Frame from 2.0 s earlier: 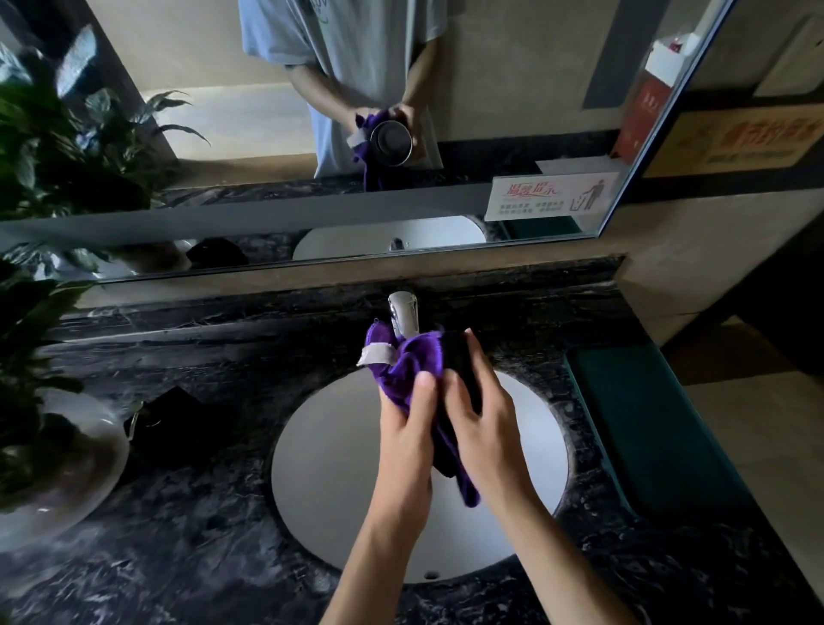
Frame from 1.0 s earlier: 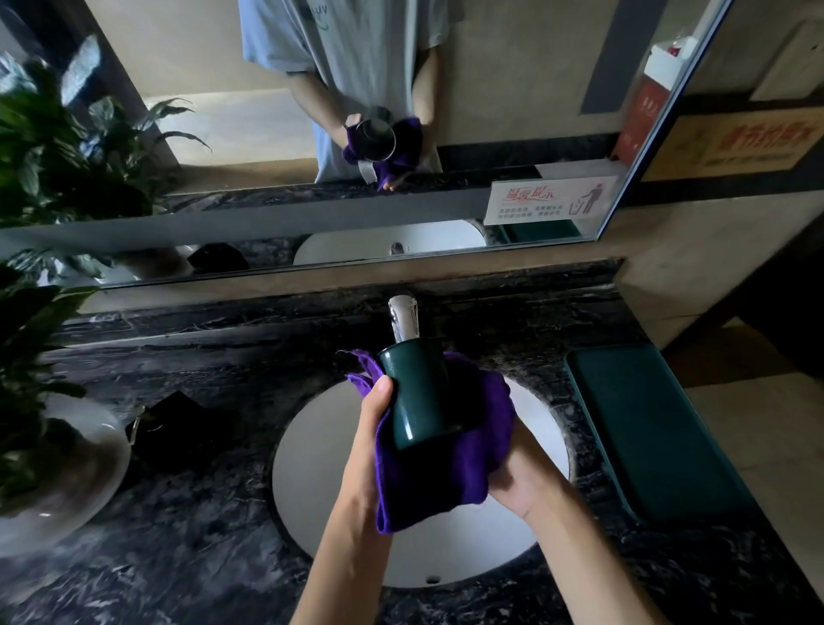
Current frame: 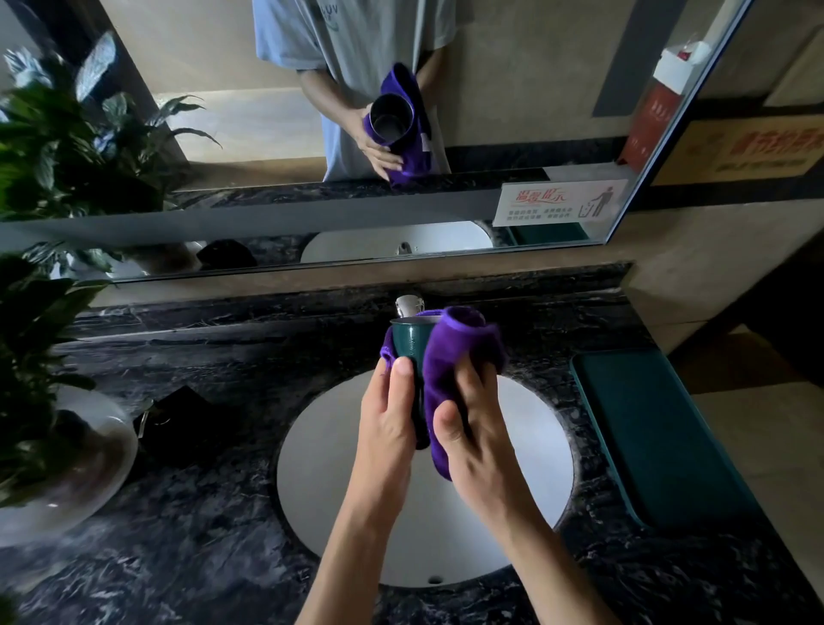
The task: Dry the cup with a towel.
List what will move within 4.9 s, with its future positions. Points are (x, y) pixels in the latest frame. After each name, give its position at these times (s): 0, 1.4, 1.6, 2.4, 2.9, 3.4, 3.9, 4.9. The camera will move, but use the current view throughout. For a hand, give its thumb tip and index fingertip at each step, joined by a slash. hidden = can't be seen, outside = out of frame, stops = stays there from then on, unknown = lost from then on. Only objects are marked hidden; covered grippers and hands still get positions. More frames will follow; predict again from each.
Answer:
dark green cup: (413, 354) (459, 345) (449, 351) (433, 357) (440, 380) (447, 397) (447, 397) (477, 384)
purple towel: (451, 367) hidden (414, 430) (380, 369) (373, 365) (384, 401) (393, 425) (402, 391)
right hand: (441, 388)/(434, 334) (478, 338)/(434, 338) (468, 342)/(425, 343) (425, 378)/(455, 315) (432, 414)/(426, 333) (447, 407)/(443, 369) (464, 395)/(450, 369) (499, 364)/(468, 366)

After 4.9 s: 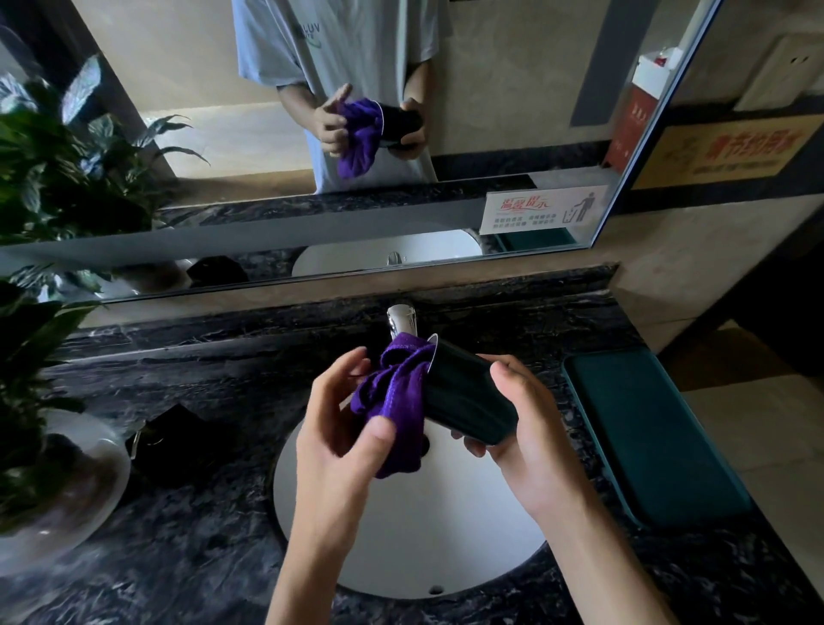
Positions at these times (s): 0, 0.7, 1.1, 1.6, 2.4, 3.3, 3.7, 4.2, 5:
dark green cup: (467, 392) (466, 400) (457, 402) (466, 392) (455, 422) (438, 436) (437, 420) (438, 424) (457, 446)
purple towel: (393, 402) (409, 394) (399, 400) (404, 388) (404, 414) (381, 416) (381, 410) (385, 411) (400, 421)
left hand: (393, 408)/(364, 352) (491, 416)/(460, 383) (465, 416)/(445, 385) (438, 420)/(396, 331) (450, 405)/(435, 391) (425, 394)/(420, 392) (419, 390)/(418, 388) (435, 392)/(423, 379) (480, 460)/(470, 413)
right hand: (488, 371)/(459, 373) (488, 371)/(469, 385) (473, 379)/(459, 336) (494, 366)/(472, 366) (472, 382)/(454, 395) (450, 411)/(431, 394) (449, 394)/(432, 372) (449, 393)/(433, 359) (470, 396)/(442, 439)

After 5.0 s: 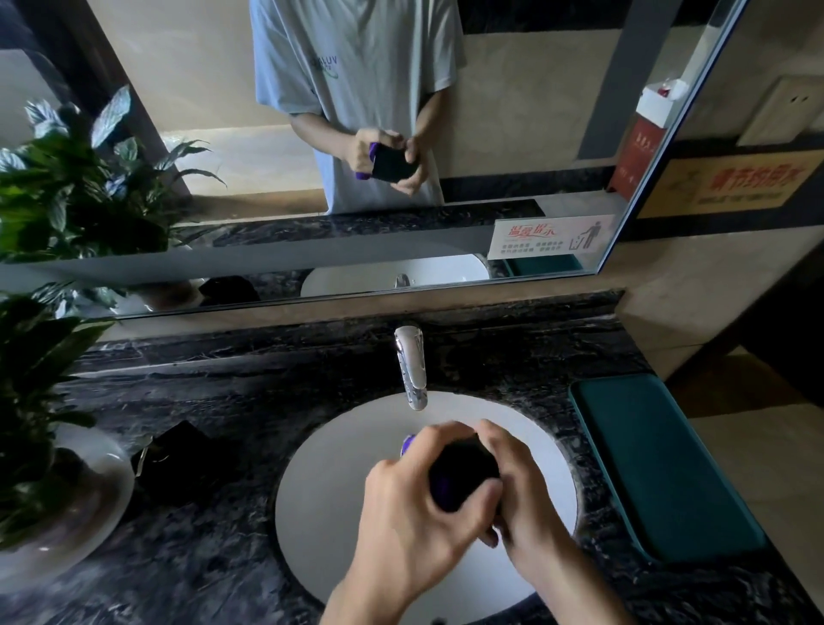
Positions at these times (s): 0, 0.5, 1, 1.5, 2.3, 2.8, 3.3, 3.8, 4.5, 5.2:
dark green cup: (463, 473) (454, 469) (452, 468) (444, 466) (474, 416) (439, 414) (467, 410) (451, 420) (435, 427) (425, 434)
purple towel: (408, 446) (400, 446) (399, 440) (405, 467) (392, 420) (369, 426) (415, 435) (378, 433) (399, 439) (405, 465)
left hand: (488, 489)/(478, 440) (479, 473)/(471, 436) (476, 473)/(462, 398) (437, 452)/(433, 385) (400, 432)/(397, 402) (404, 430)/(401, 409) (411, 435)/(413, 437) (387, 426)/(395, 412) (398, 402)/(418, 395) (400, 408)/(436, 405)
right hand: (477, 422)/(449, 466) (466, 426)/(449, 454) (464, 417)/(446, 457) (458, 418)/(445, 440) (506, 405)/(499, 399) (430, 449)/(461, 407) (453, 444)/(460, 384) (434, 440)/(466, 375) (441, 412)/(439, 387) (443, 426)/(444, 398)

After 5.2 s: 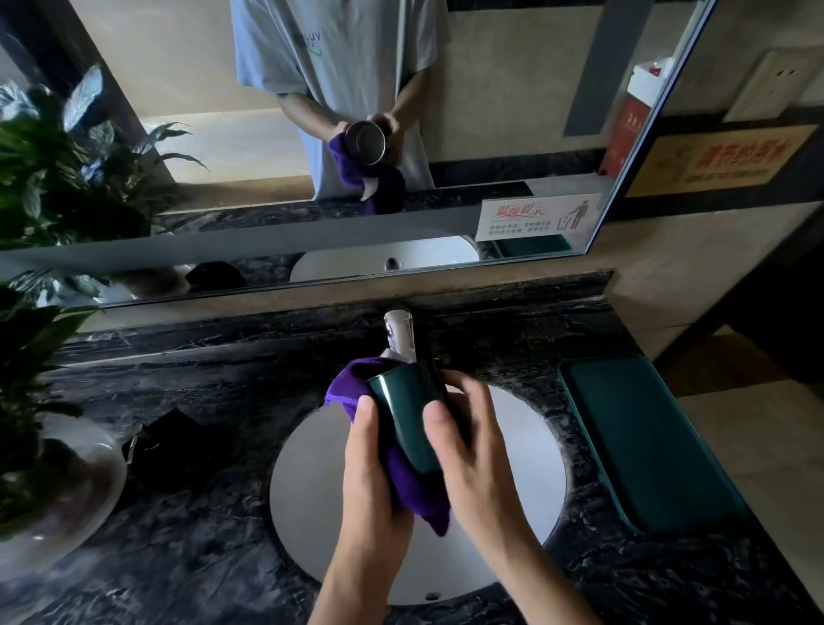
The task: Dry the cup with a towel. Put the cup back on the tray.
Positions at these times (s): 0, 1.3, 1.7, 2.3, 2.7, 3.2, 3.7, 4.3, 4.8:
dark green cup: (412, 414) hidden (416, 415) (433, 405) (423, 395) (430, 431) (411, 458) (455, 502) (461, 514)
purple towel: (393, 445) hidden (437, 419) (472, 420) (472, 425) (494, 456) (559, 508) (526, 598) (527, 612)

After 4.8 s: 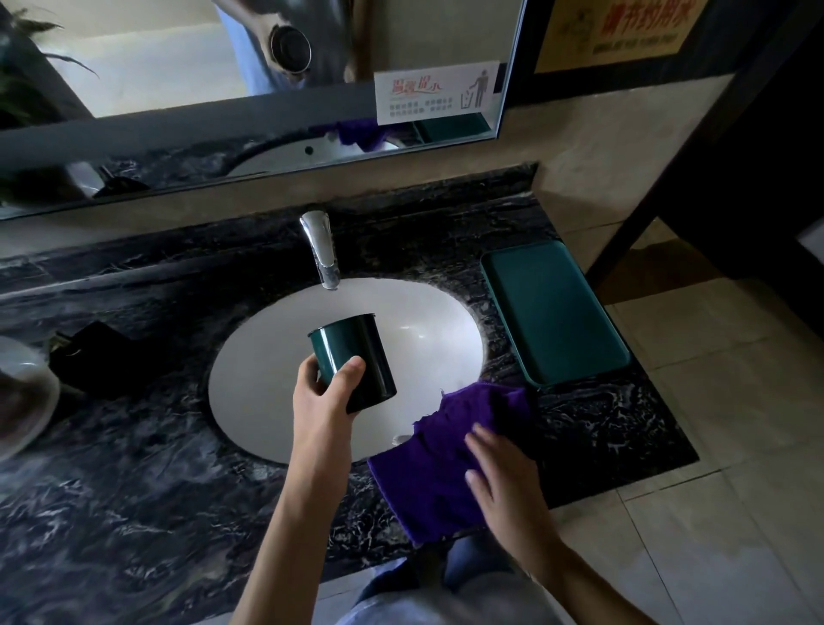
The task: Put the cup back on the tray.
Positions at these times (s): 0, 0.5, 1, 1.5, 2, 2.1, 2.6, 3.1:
dark green cup: (353, 363) (362, 362) (373, 358) (376, 363) (407, 346) (417, 342) (512, 311) (565, 289)
purple towel: (447, 461) (447, 465) (467, 452) (459, 469) (466, 486) stops
left hand: (362, 363)/(352, 347) (371, 360)/(357, 344) (380, 356)/(367, 341) (393, 366)/(368, 341) (438, 374)/(391, 323) (447, 370)/(399, 317) (493, 384)/(450, 350) (514, 415)/(485, 384)
right hand: (469, 469)/(471, 439) (492, 421)/(496, 426) (514, 425)/(514, 410) (444, 486)/(441, 438) (414, 365)/(432, 326) (407, 365)/(430, 317) (501, 332)/(519, 287) (550, 306)/(574, 274)

